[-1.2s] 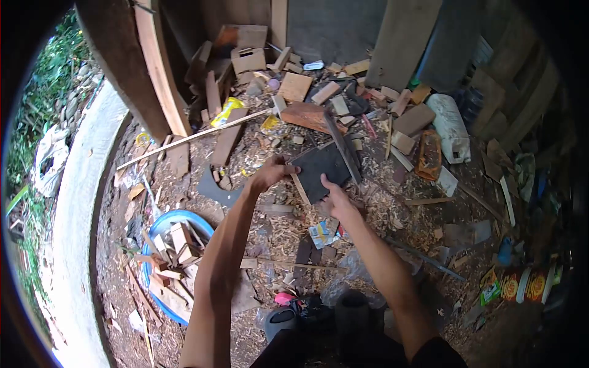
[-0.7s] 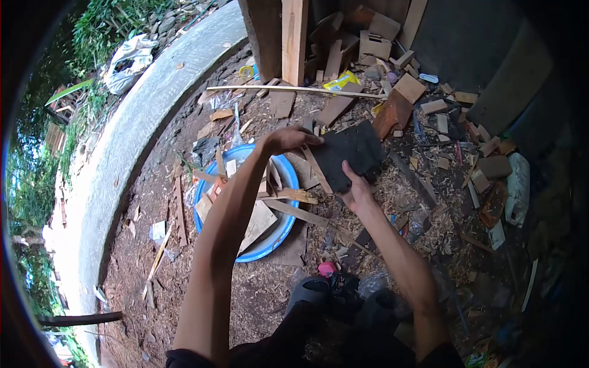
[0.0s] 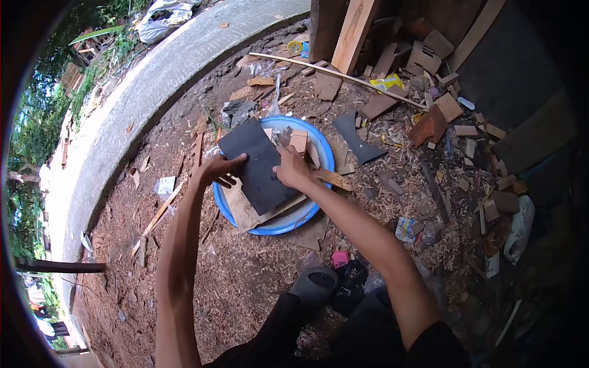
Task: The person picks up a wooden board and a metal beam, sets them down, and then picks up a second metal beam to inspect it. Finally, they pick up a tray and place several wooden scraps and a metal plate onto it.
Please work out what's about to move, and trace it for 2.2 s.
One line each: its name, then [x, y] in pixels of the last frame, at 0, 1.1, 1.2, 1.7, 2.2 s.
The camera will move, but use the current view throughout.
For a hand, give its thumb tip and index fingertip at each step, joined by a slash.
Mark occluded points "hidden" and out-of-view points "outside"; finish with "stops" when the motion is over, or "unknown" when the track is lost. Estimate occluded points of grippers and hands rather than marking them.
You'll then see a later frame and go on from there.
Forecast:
narrow dark gray metal beam: [434, 191] [442, 202] [440, 200] [409, 172] [409, 180]
left hand: [247, 155]/[239, 168] [437, 192]/[445, 179] [436, 192]/[444, 187] [397, 176]/[401, 165] [400, 185]/[402, 173]
right hand: [276, 169]/[282, 150] [458, 215]/[463, 210] [450, 212]/[458, 207] [426, 190]/[435, 180] [427, 190]/[434, 186]

